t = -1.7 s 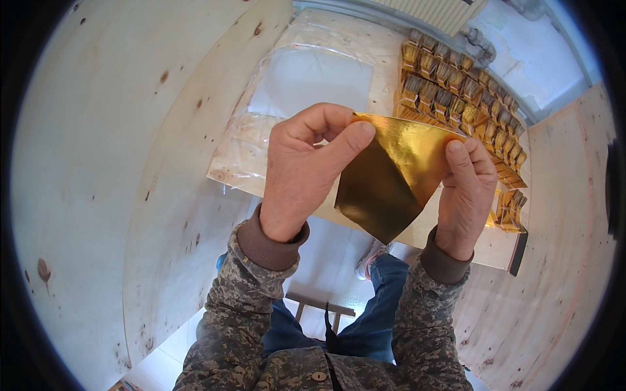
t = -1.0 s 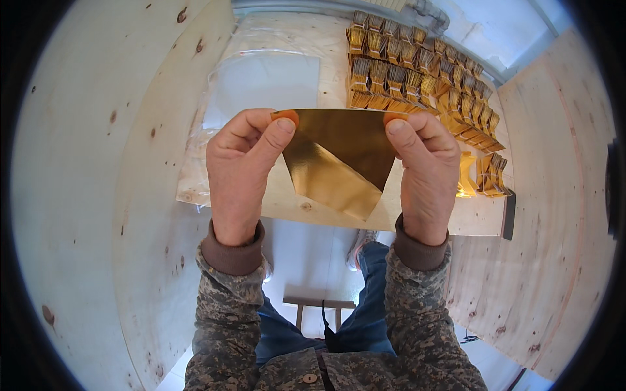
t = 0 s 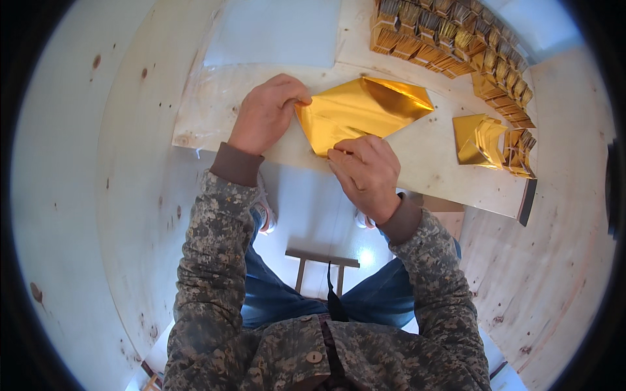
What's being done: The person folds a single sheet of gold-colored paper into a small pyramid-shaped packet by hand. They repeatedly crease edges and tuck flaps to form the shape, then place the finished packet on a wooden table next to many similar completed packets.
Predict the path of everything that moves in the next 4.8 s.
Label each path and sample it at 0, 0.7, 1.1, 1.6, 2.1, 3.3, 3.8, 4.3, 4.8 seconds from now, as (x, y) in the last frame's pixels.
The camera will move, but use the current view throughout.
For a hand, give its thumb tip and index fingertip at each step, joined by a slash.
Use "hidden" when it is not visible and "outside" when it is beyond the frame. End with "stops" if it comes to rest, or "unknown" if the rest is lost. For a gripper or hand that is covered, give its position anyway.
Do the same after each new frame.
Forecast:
gold foil paper sheet: (360, 109) (353, 113) (351, 116) (347, 116) (342, 115) (347, 114) (340, 113) (338, 116) (332, 117)
left hand: (291, 102)/(304, 98) (305, 144)/(310, 130) (308, 144)/(310, 135) (297, 144)/(299, 137) (287, 146)/(289, 139) (302, 124)/(308, 112) (287, 127)/(298, 111) (279, 147)/(287, 123) (290, 178)/(294, 130)
right hand: (336, 161)/(335, 155) (319, 143)/(323, 142) (317, 146)/(321, 143) (318, 152)/(317, 144) (327, 163)/(304, 145) (321, 164)/(304, 148) (324, 161)/(304, 146) (325, 163)/(305, 147) (327, 165)/(306, 148)

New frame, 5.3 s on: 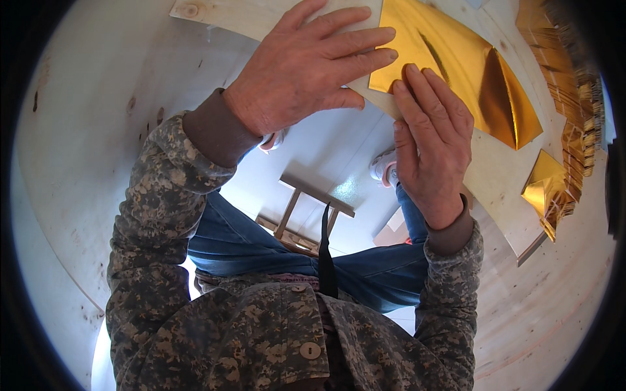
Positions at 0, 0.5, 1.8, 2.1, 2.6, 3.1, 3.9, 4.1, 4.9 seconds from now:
gold foil paper sheet: (453, 68) (454, 68) (456, 66) (460, 65) (465, 71) (467, 74) (464, 70) (466, 69) (448, 67)
left hand: (354, 109)/(386, 55) (353, 107)/(384, 55) (364, 135)/(391, 60) (386, 147)/(405, 55) (404, 90)/(422, 46) (391, 49)/(407, 19) (366, 118)/(392, 84) (363, 109)/(395, 85) (356, 105)/(386, 84)
right hand: (400, 118)/(396, 83) (400, 117)/(396, 84) (397, 121)/(396, 88) (392, 124)/(394, 89) (388, 129)/(394, 89) (397, 122)/(395, 87) (417, 116)/(407, 86) (462, 94)/(439, 59) (511, 81)/(476, 44)

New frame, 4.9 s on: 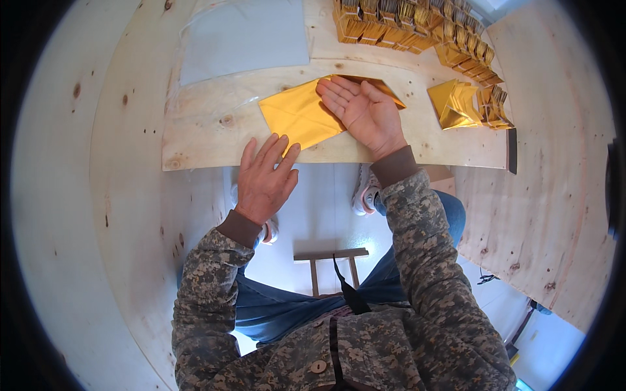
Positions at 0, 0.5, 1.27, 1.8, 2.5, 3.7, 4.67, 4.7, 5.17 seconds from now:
gold foil paper sheet: (321, 109) (324, 106) (333, 100) (329, 105) (327, 107) (320, 111) stops
left hand: (291, 171)/(296, 148) (288, 169)/(295, 147) (291, 165)/(297, 146) (295, 166)/(295, 143) (271, 160)/(277, 120) (267, 155)/(280, 122) (278, 171)/(278, 139) stops
right hand: (362, 78)/(330, 78) (388, 74)/(362, 66) (310, 135)/(305, 111) (307, 173)/(299, 143) (303, 170)/(292, 143) (311, 162)/(291, 143) (319, 155)/(294, 144) stops

